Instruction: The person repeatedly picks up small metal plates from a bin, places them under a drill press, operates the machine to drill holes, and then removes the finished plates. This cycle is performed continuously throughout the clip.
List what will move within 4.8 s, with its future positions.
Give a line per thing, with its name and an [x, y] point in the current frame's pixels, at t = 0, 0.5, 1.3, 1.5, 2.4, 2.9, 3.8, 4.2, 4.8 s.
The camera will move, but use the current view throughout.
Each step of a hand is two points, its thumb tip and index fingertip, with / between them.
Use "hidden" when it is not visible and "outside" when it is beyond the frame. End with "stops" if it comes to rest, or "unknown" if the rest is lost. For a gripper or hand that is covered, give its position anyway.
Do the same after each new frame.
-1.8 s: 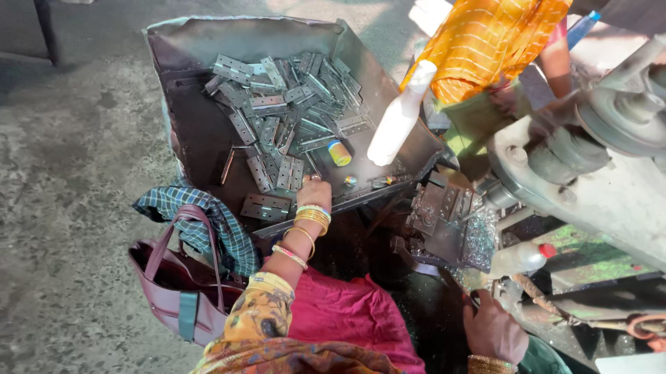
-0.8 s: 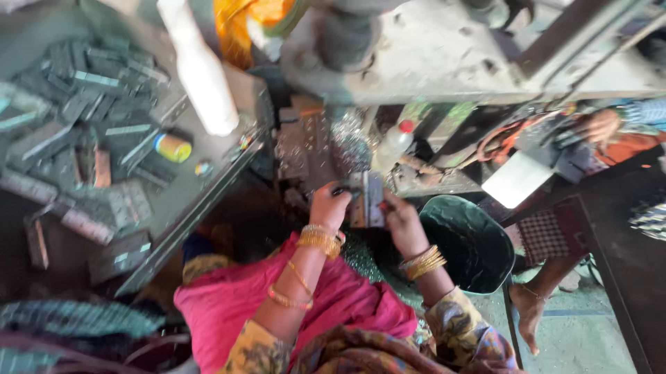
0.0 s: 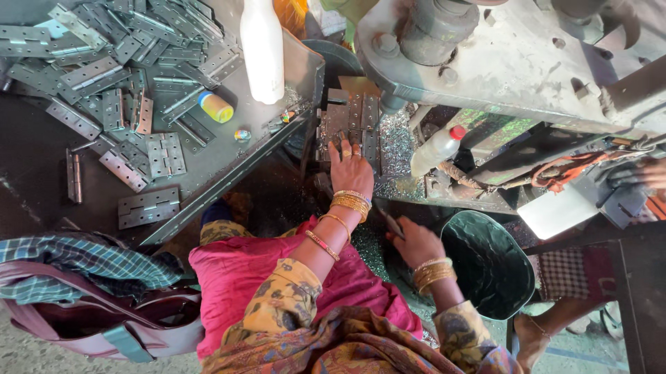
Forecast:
steel hinge with holes: [364, 148] [361, 123] [359, 110] [362, 112] [362, 155] [360, 132] [357, 116] [365, 110] [339, 107]
left hand: [362, 162]/[358, 160] [367, 150]/[361, 141] [366, 135]/[361, 127] [366, 134]/[363, 127] [368, 169]/[367, 166] [370, 155]/[365, 149] [367, 141]/[363, 129] [368, 133]/[364, 127] [361, 133]/[359, 127]
right hand: [390, 237]/[399, 234] [388, 246]/[392, 246] [389, 242]/[392, 241] [377, 250]/[382, 245] [402, 207]/[409, 205] [385, 246]/[388, 240] [387, 243]/[389, 239] [387, 238]/[390, 233] [384, 248]/[388, 244]

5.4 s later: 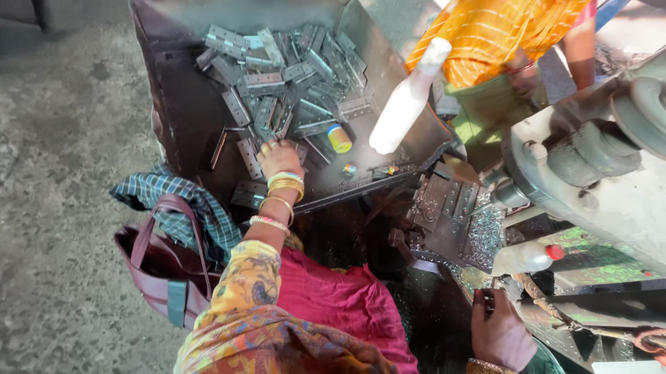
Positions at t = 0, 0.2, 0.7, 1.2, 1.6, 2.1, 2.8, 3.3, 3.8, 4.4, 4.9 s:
steel hinge with holes: [292, 155] [297, 161] [363, 168] [439, 222] [439, 212] [438, 198] [445, 200] [445, 198] [446, 191] [447, 213] [432, 215]
dark metal lever handle: [458, 283] [456, 282] [458, 275] [449, 292] [422, 309] [427, 298] [426, 312] [419, 312] [426, 303] [446, 294] [439, 288]
left hand: [293, 161]/[283, 149] [300, 173]/[289, 163] [357, 177]/[355, 166] [438, 243]/[434, 232] [437, 236]/[432, 228] [440, 228]/[437, 220] [444, 226]/[441, 216] [442, 221]/[443, 206] [445, 214]/[446, 203] [460, 231]/[459, 227] [434, 230]/[432, 226]
right hand: [476, 292]/[486, 296] [476, 289]/[485, 293] [475, 285]/[485, 293] [443, 307]/[460, 291] [418, 328]/[421, 329] [426, 319]/[428, 317] [423, 327]/[429, 331] [415, 325]/[418, 328] [420, 325]/[428, 320] [459, 298]/[465, 295] [447, 304]/[456, 300]

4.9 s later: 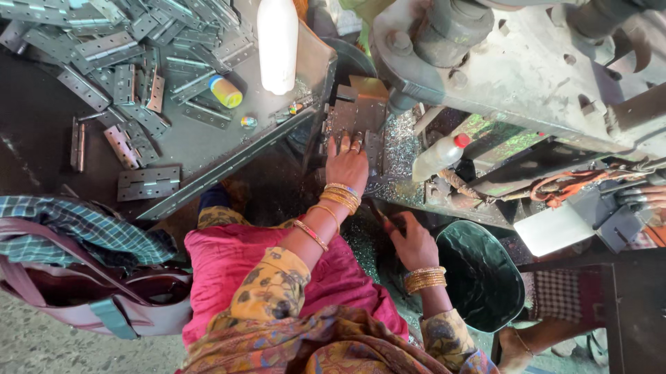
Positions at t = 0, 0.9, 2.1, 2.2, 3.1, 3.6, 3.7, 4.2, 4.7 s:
steel hinge with holes: [356, 145] [359, 134] [330, 113] hidden hidden hidden hidden hidden hidden
steel hinge with holes: [122, 146] [122, 146] [122, 146] [122, 146] [273, 109] [362, 151] [361, 142] [358, 128] [356, 122]
dark metal lever handle: [381, 215] [381, 226] [381, 222] [394, 226] [388, 197] [391, 203] [392, 207] [388, 219] [379, 235]
left hand: [361, 160]/[360, 157] [364, 158]/[362, 155] [352, 137]/[350, 127] [317, 137]/[315, 127] [271, 118]/[270, 114] [369, 172]/[367, 168] [371, 159]/[365, 152] [370, 155]/[364, 149] [369, 146]/[365, 135]
right hand: [391, 227]/[400, 221] [380, 248]/[379, 247] [390, 243]/[402, 230] [408, 227]/[416, 214] [401, 201]/[413, 200] [398, 208]/[410, 194] [402, 216]/[412, 200] [391, 246]/[393, 244] [383, 246]/[386, 243]

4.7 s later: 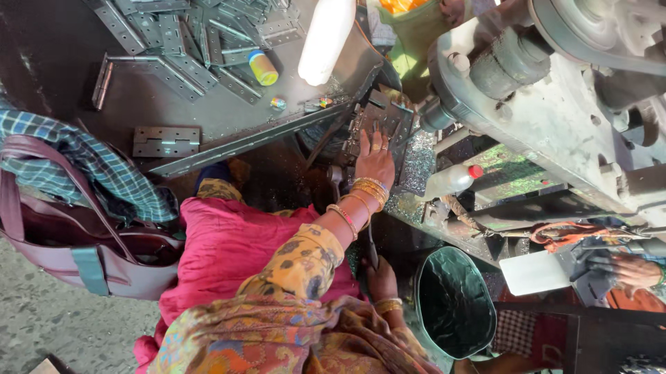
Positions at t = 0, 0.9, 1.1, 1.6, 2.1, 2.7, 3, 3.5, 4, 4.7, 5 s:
steel hinge with holes: [383, 133] [382, 170] [412, 144] [378, 161] [379, 149] [382, 140] [385, 138] [379, 126] [401, 138] [401, 138] [381, 129]
dark metal lever handle: [371, 247] [403, 229] [400, 223] [392, 219] [375, 235] [379, 232] [379, 238] [380, 234] [384, 242] [399, 233] [383, 224]
left hand: [387, 159]/[384, 147] [377, 187]/[382, 178] [407, 168]/[411, 159] [376, 181]/[372, 174] [380, 171]/[373, 167] [384, 164]/[378, 164] [383, 159]/[379, 155] [377, 153]/[375, 140] [385, 200]/[395, 184] [383, 228]/[396, 221] [381, 156]/[378, 148]
right hand: [374, 259]/[377, 257] [417, 217]/[426, 215] [411, 219]/[420, 216] [404, 222]/[411, 220] [374, 250]/[381, 253] [374, 250]/[379, 254] [372, 252]/[376, 252] [375, 247]/[387, 245] [386, 256]/[398, 242] [407, 237]/[423, 210] [395, 236]/[405, 232]

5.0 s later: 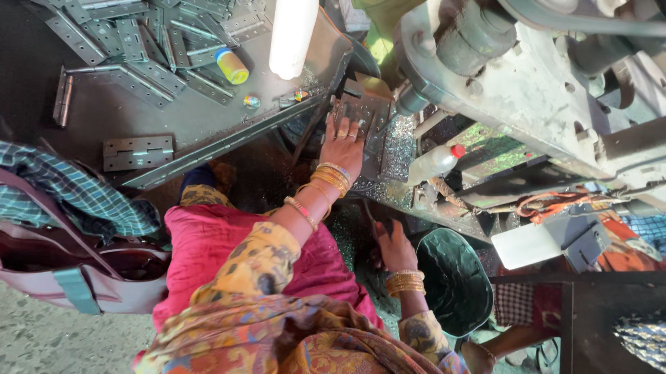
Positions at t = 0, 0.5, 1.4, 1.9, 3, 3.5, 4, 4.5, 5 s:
steel hinge with holes: [352, 123] [352, 117] [320, 118] hidden hidden hidden hidden hidden hidden
steel hinge with holes: [137, 153] [137, 153] [137, 153] [139, 163] [366, 172] [367, 149] [364, 133] [359, 124] [346, 119]
dark metal lever handle: [370, 217] [359, 229] [372, 225] [377, 221] [380, 228] [364, 244] [357, 241] [362, 235] [368, 223]
left hand: [360, 149]/[357, 141] [361, 142]/[358, 134] [337, 134]/[343, 123] [131, 160]/[130, 151] [369, 194]/[366, 185] [364, 164]/[358, 157] [367, 157]/[361, 150] [366, 147]/[367, 132] [357, 143]/[354, 130]
right hand: [382, 227]/[393, 223] [369, 236]/[362, 248] [377, 245]/[381, 245] [390, 231]/[399, 231] [377, 242]/[388, 231] [362, 256]/[366, 254] [360, 254]/[361, 251] [362, 254]/[363, 251] [382, 241]/[390, 230]

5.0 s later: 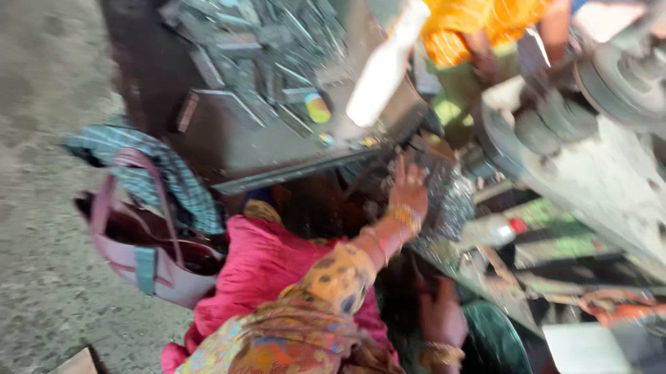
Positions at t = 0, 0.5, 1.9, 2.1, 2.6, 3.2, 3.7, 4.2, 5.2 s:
steel hinge with holes: [418, 171] [445, 200] [425, 190] [423, 189] [432, 184] [431, 175] hidden hidden hidden
dark metal lever handle: [418, 274] [430, 283] [409, 288] [403, 289] [416, 290] [409, 289] [433, 291] [441, 270] [441, 270]
folded steel hinge: [293, 121] [293, 121] [293, 121] [293, 121] [293, 121] [293, 121] [293, 121] [288, 111] [303, 135]
left hand: [422, 195]/[420, 183] [442, 230]/[440, 224] [420, 210]/[416, 203] [422, 208]/[421, 197] [428, 208]/[431, 196] [433, 195]/[429, 187] [335, 153]/[337, 149] [310, 156]/[302, 144] [273, 153]/[273, 147]
right hand: [430, 295]/[439, 286] [442, 272]/[448, 273] [398, 304]/[400, 305] [404, 303]/[405, 301] [409, 308]/[407, 308] [406, 298]/[414, 298] [458, 290]/[470, 283] [469, 263]/[477, 264] [465, 270]/[474, 261]

